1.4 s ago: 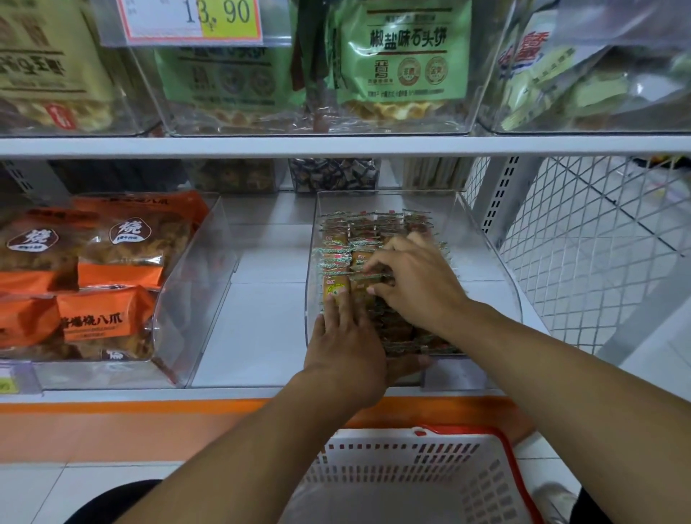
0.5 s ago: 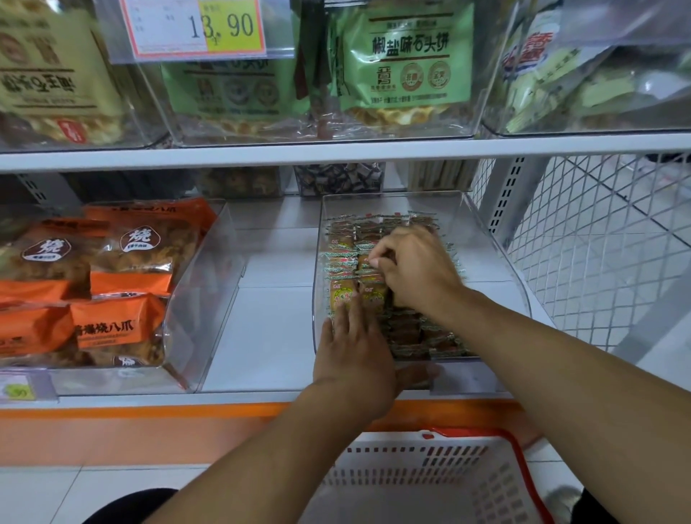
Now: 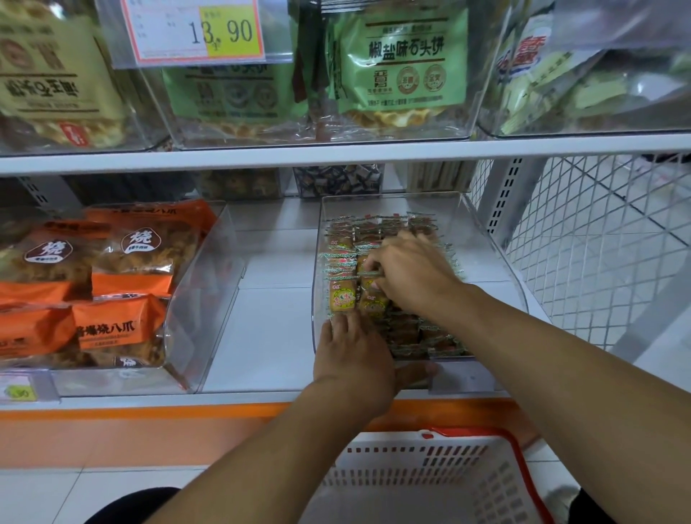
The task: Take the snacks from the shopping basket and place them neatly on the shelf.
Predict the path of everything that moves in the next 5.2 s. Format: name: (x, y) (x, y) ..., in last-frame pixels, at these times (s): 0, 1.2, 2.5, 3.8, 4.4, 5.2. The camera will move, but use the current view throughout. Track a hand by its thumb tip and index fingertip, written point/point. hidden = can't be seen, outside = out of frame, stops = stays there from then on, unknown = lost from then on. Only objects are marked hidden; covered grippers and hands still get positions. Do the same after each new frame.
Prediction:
left hand: (433, 365)/(366, 312) (416, 359)/(373, 316) (424, 335)/(351, 278) (423, 347)/(367, 310) (421, 345)/(360, 293) (426, 343)/(366, 296)
right hand: (370, 280)/(363, 263) (385, 311)/(373, 268) (383, 265)/(376, 267) (379, 313)/(388, 300) (375, 303)/(375, 255) (377, 310)/(375, 274)

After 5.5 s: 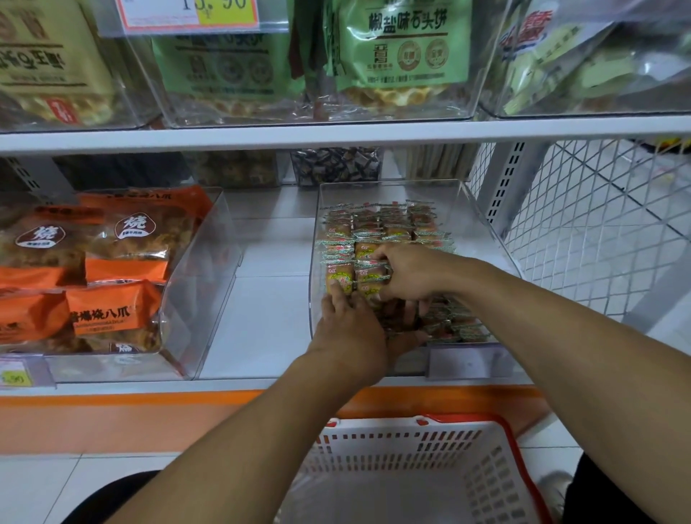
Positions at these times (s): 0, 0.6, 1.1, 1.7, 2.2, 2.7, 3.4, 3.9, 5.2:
left hand: (424, 331)/(364, 283) (422, 334)/(363, 285) (423, 331)/(369, 286) (424, 331)/(359, 279) (422, 331)/(364, 283) (425, 330)/(372, 277) (430, 332)/(377, 283) (430, 333)/(367, 280) (445, 350)/(371, 290)
right hand: (375, 298)/(367, 253) (369, 296)/(377, 258) (381, 295)/(375, 251) (379, 289)/(382, 257) (367, 287)/(374, 245) (418, 257)/(419, 236) (426, 280)/(405, 267) (372, 279)/(375, 256) (404, 279)/(438, 253)

